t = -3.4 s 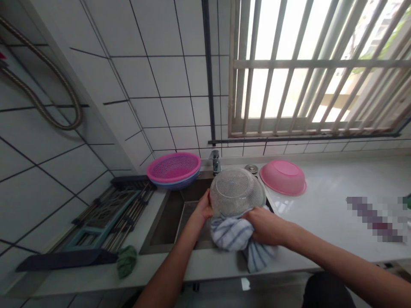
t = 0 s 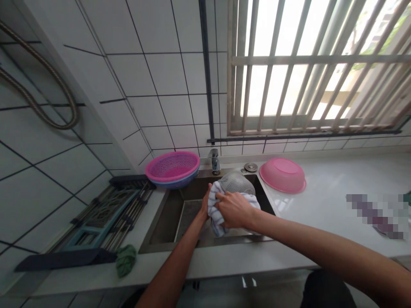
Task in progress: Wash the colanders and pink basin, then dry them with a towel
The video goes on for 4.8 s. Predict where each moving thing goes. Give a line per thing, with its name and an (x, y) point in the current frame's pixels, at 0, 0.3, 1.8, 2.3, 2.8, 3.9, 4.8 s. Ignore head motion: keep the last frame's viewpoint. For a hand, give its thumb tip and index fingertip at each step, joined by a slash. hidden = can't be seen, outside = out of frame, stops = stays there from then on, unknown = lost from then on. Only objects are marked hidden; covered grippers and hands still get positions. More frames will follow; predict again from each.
clear plastic colander: hidden hidden hidden hidden (233, 194) (225, 203) hidden
white striped towel: (225, 210) (239, 204) (231, 251) (209, 239) (274, 252) (240, 196) (244, 199)
right hand: (221, 221)/(221, 211) (223, 200)/(226, 192) (220, 210)/(215, 213) (202, 217)/(201, 215) (245, 238)/(252, 230) (225, 188)/(233, 184) (224, 192)/(230, 184)

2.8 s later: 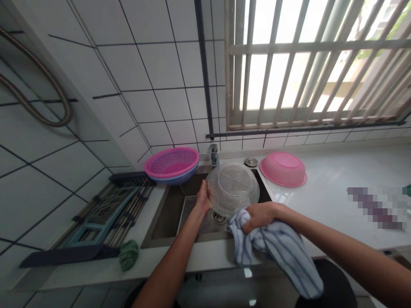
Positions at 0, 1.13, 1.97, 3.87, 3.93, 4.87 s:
clear plastic colander: (232, 189) (225, 198) hidden hidden hidden hidden
white striped towel: (273, 244) (239, 190) (244, 194) (251, 189) (262, 176) hidden
right hand: (245, 231)/(251, 223) (224, 183)/(232, 179) (224, 186)/(229, 179) (250, 179)/(251, 173) (263, 160)/(263, 156) unknown

